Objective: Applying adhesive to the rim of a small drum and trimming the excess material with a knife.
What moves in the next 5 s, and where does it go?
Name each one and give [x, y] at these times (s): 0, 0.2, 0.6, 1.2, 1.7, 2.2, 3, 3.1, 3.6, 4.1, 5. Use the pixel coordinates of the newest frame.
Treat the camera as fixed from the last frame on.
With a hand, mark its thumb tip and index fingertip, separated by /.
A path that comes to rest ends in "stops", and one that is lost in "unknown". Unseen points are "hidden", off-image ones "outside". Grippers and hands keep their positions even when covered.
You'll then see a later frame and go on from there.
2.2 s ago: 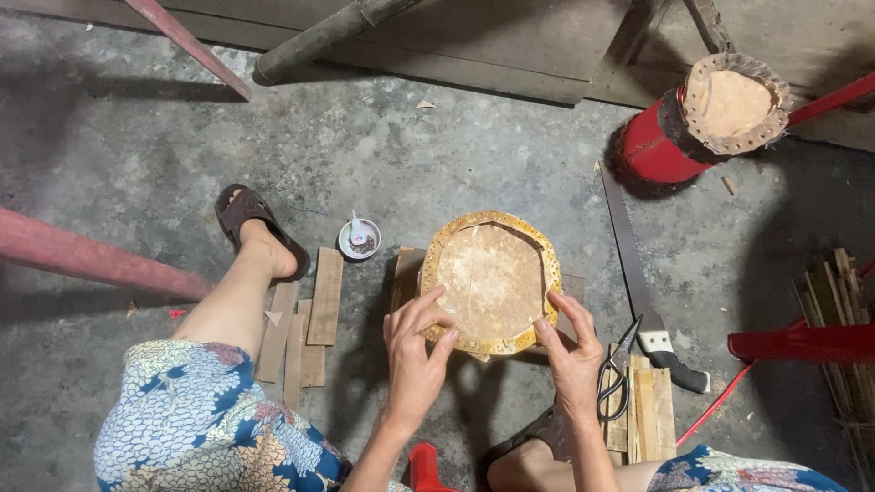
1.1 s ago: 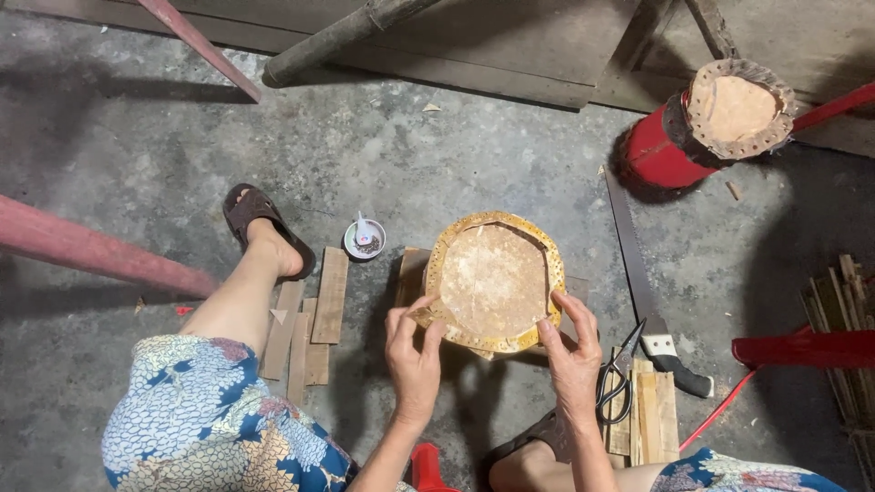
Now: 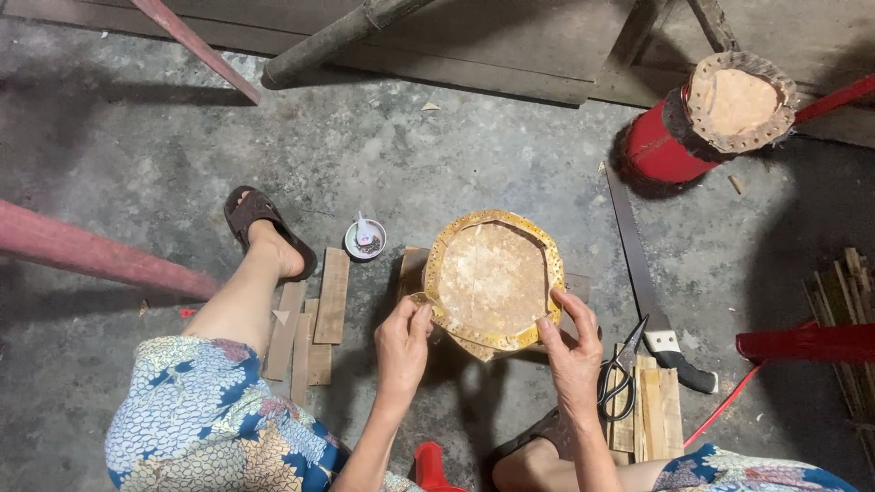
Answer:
left hand: [428, 308]/[426, 325] [431, 311]/[423, 322] [466, 352]/[477, 317] [475, 349]/[476, 319] [475, 346]/[477, 317] [479, 347]/[479, 327] [481, 346]/[484, 333] [482, 346]/[484, 334] [482, 351]/[482, 334] [478, 352]/[481, 335] [437, 325]/[433, 310]
right hand: [539, 322]/[553, 292] [539, 321]/[554, 292] [539, 322]/[553, 292] [539, 322]/[553, 292] [539, 322]/[553, 292] [537, 322]/[551, 292] [538, 324]/[552, 295] [540, 324]/[552, 296] [503, 368]/[499, 350] [495, 370]/[492, 345] [498, 368]/[493, 343]

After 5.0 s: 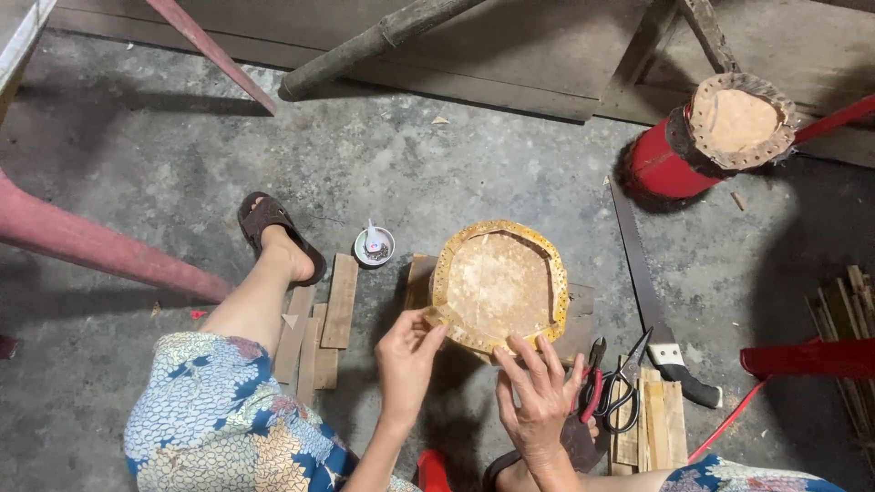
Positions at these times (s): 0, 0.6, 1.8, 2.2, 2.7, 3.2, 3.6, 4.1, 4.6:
left hand: [444, 329]/[440, 315] [445, 324]/[444, 310] [450, 321]/[423, 302] [439, 314]/[429, 307] [434, 304]/[432, 301] [431, 294]/[438, 310] [434, 296]/[423, 297] [429, 297]/[428, 296] [437, 293]/[446, 309]

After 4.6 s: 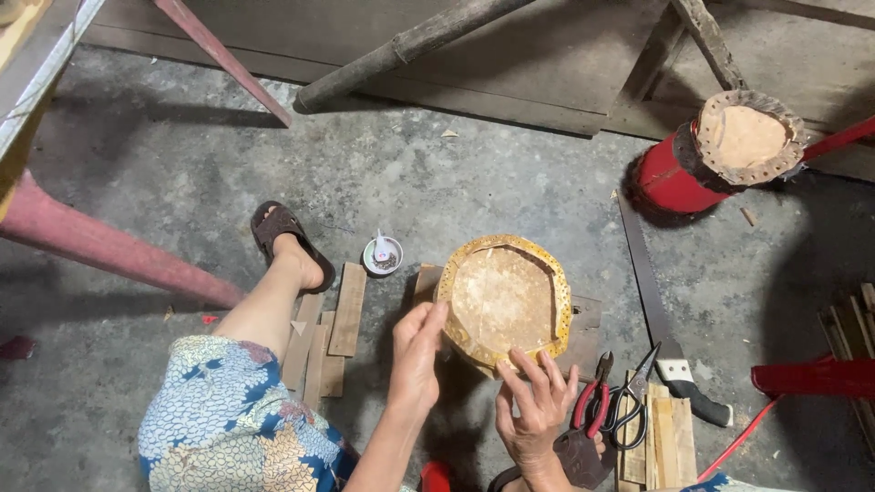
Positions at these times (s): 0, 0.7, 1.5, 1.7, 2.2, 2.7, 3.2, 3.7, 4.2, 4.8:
left hand: [442, 304]/[451, 320] [432, 303]/[433, 316] [444, 307]/[432, 299] [486, 354]/[491, 342] [491, 362]/[496, 355] [490, 366]/[497, 357] [491, 368]/[488, 378] [488, 369]/[485, 382] [487, 371]/[484, 375] [479, 373]/[483, 374]
right hand: [505, 387]/[499, 364] [493, 371]/[496, 350] [491, 370]/[493, 359] [493, 370]/[496, 361] [557, 345]/[565, 339] [556, 346]/[565, 342] [554, 347]/[564, 343] [555, 345]/[570, 326] [499, 373]/[501, 366] [436, 305]/[447, 312]

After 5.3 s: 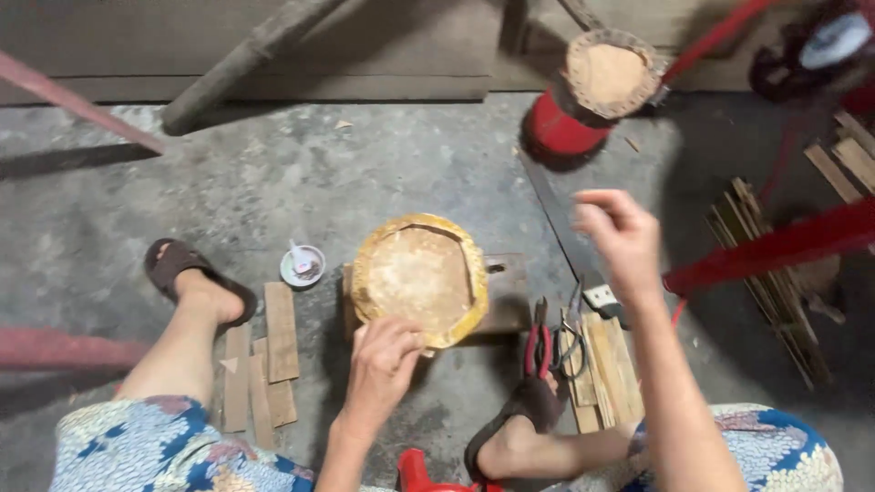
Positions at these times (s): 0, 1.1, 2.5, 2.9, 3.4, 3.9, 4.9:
black-handled metal scissors: [571, 335] [603, 272] [389, 299] [397, 303] [480, 207] [563, 305] [415, 387]
left hand: [420, 353]/[422, 348] [414, 356]/[417, 364] [419, 351]/[424, 356] [424, 348]/[428, 356] [420, 349]/[427, 358] [420, 358]/[417, 362] [419, 357]/[414, 364]
right hand: [572, 234]/[564, 220] [594, 282]/[609, 289] [445, 300]/[455, 267] [454, 303]/[474, 270] [502, 218]/[528, 223] [562, 318]/[584, 333] [474, 299]/[489, 312]

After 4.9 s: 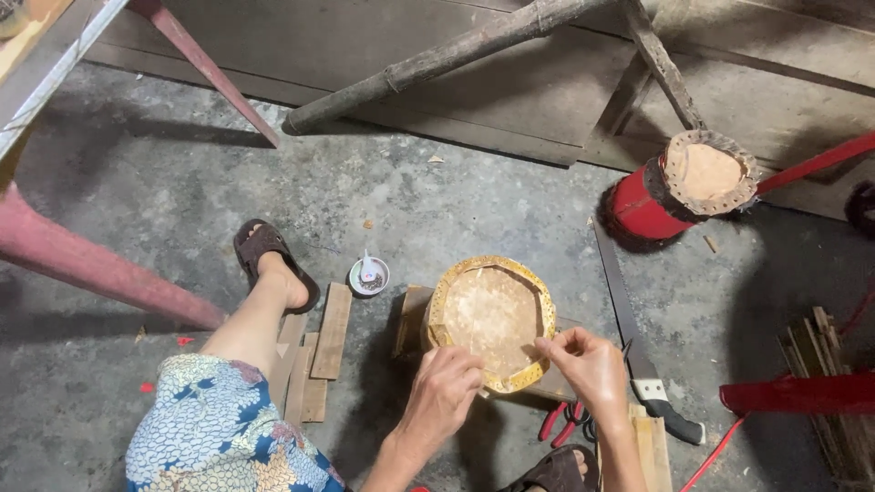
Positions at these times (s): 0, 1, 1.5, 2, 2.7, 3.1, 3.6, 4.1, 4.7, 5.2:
left hand: [480, 385]/[475, 390] [483, 383]/[479, 389] [479, 382]/[478, 383] [476, 382]/[475, 385] [480, 374]/[478, 392] [482, 379]/[476, 393] [480, 382]/[474, 393] [480, 380]/[471, 389] [478, 397]/[487, 374] [482, 400]/[490, 372]
right hand: [541, 345]/[552, 361] [559, 344]/[573, 331] [509, 383]/[509, 363] [491, 392]/[493, 374] [527, 370]/[528, 345] [537, 362]/[538, 334] [538, 348]/[539, 317] [496, 385]/[499, 372] [487, 389]/[497, 392] [565, 354]/[556, 358]

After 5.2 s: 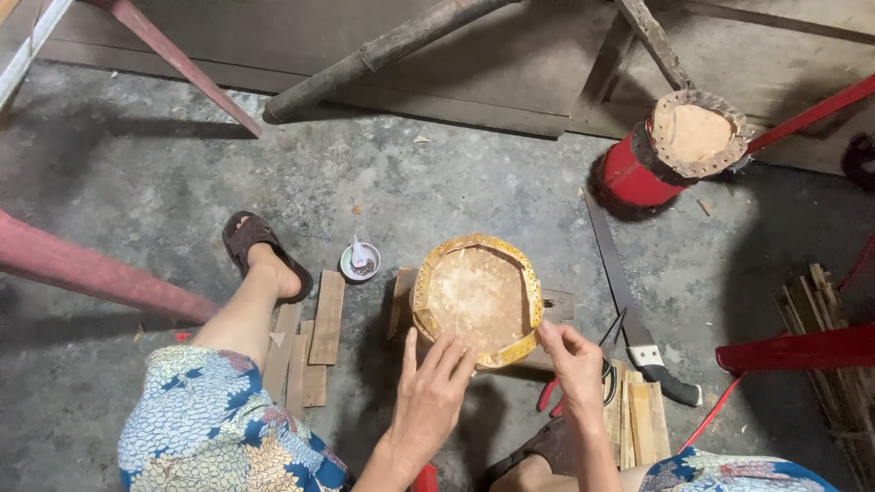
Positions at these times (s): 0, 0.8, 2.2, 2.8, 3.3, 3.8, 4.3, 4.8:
left hand: [464, 377]/[471, 349] [463, 392]/[495, 353] [455, 361]/[475, 329] [463, 350]/[471, 340] [461, 360]/[463, 353] [457, 353]/[464, 348] [466, 358]/[470, 356] [467, 354]/[481, 341]
right hand: [547, 328]/[539, 333] [530, 326]/[546, 331] [525, 337]/[540, 317] [526, 336]/[541, 314] [527, 335]/[541, 313] [525, 335]/[540, 314] [523, 336]/[542, 314] [546, 329]/[545, 324]

